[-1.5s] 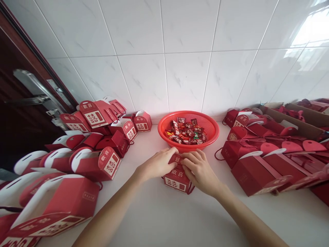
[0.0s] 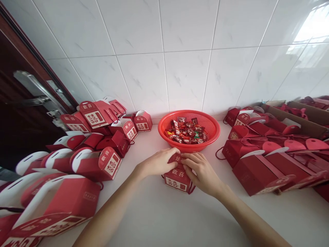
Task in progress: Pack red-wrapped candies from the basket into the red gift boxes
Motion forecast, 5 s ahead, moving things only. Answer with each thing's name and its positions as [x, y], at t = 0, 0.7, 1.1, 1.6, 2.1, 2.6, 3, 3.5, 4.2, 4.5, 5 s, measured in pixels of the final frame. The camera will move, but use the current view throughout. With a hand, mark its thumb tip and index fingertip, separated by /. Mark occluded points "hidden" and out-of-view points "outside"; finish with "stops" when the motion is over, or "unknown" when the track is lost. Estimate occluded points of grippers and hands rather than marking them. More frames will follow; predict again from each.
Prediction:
red gift box with cord handles: [178, 174] [180, 174] [180, 175] [184, 167] [183, 174] [180, 168] [180, 169] [181, 173] stops
left hand: [176, 163]/[182, 157] [180, 164]/[175, 162] [178, 164]/[174, 155] [172, 149]/[174, 141] [181, 158]/[187, 142] [184, 170]/[182, 147] [185, 169]/[183, 144] [186, 171]/[180, 162] [183, 171]/[173, 173] [181, 166]/[174, 165] [179, 165]/[177, 161]
right hand: [185, 164]/[179, 165] [188, 159]/[188, 162] [197, 159]/[194, 149] [195, 149]/[194, 147] [175, 152]/[183, 156] [181, 151]/[185, 156] [183, 153]/[185, 158] [181, 157]/[182, 160] [180, 163]/[181, 165] [178, 158]/[179, 158] [175, 155]/[178, 156]

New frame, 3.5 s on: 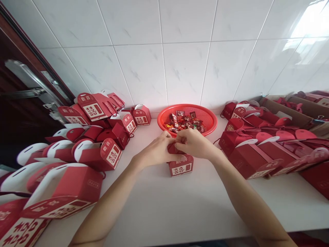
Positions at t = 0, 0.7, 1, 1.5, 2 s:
left hand: [185, 158]/[179, 151] [182, 158]/[172, 160] [180, 154]/[173, 154] [178, 154]/[176, 151] [179, 153]/[173, 153]

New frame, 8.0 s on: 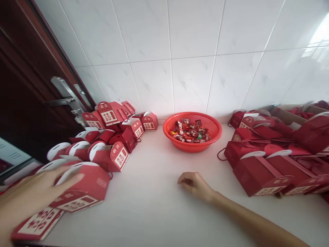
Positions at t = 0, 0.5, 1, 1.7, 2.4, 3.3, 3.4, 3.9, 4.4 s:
red gift box with white interior: hidden hidden hidden [181, 157] [175, 159] [174, 164] stops
right hand: [184, 185]/[178, 187] [183, 186]/[178, 187] [185, 183]/[181, 184] [193, 168]/[189, 153] [194, 168]/[190, 168] [200, 162]/[196, 159] [199, 162]/[195, 159] [196, 165]/[192, 164] [197, 165]/[192, 166]

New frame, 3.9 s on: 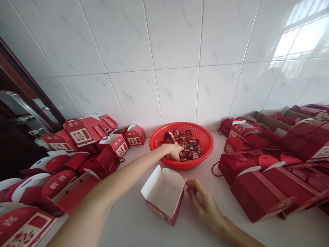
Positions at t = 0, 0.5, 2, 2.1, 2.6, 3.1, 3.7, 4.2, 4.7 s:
bunch of red-wrapped candies: hidden hidden [183, 139] [183, 139] [182, 140] [185, 137] [177, 133] [187, 135] [186, 133]
left hand: [176, 166]/[181, 156] [175, 164]/[180, 157] [187, 146]/[186, 142] [187, 147]/[186, 143] [185, 147]/[186, 140] [187, 141]/[186, 137] [178, 131]/[177, 132] [180, 133]/[177, 131] [176, 145]/[178, 143]
right hand: [191, 190]/[186, 188] [191, 189]/[186, 191] [193, 195]/[188, 198] [193, 194]/[188, 198] [193, 193]/[187, 196] [191, 146]/[185, 137] [179, 136]/[176, 130] [186, 129]/[187, 132] [184, 131]/[187, 131]

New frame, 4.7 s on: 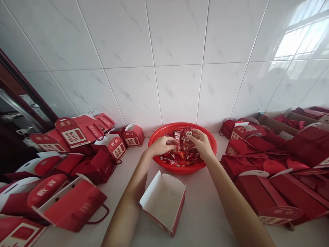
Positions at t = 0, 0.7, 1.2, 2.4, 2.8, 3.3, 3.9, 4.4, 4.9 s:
bunch of red-wrapped candies: [188, 136] [188, 137] [188, 136] [182, 139] [187, 136] stops
left hand: [176, 148]/[178, 145] [169, 166]/[176, 161] [172, 155]/[179, 152] [180, 142]/[182, 135] [165, 154]/[168, 155] [163, 158]/[169, 156] [162, 161]/[172, 156] [166, 161]/[169, 160] [173, 150]/[182, 143]
right hand: [185, 134]/[188, 133] [186, 136]/[187, 135] [186, 134]/[187, 135] [182, 137]/[183, 140] [187, 133]/[189, 137] [188, 133]/[191, 136] [187, 134]/[189, 138] stops

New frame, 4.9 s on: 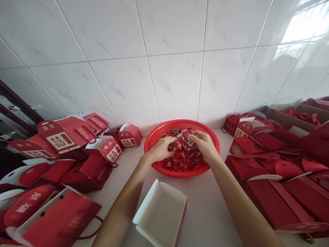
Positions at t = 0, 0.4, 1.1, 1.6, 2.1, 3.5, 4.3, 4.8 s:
bunch of red-wrapped candies: [187, 137] [188, 136] [189, 137] [189, 136] [189, 136] [190, 136] [200, 132] [199, 132]
left hand: [172, 152]/[182, 144] [173, 149]/[181, 137] [174, 143]/[180, 139] [163, 144]/[169, 145] [180, 159]/[185, 163] [184, 160]/[185, 158] [186, 153]/[192, 154] [195, 160]/[194, 155]
right hand: [187, 134]/[190, 139] [189, 133]/[191, 137] [189, 134]/[192, 137] [190, 134]/[191, 136] [191, 134]/[192, 137] [192, 134]/[193, 137] [201, 130]/[201, 132] [201, 130]/[202, 132]

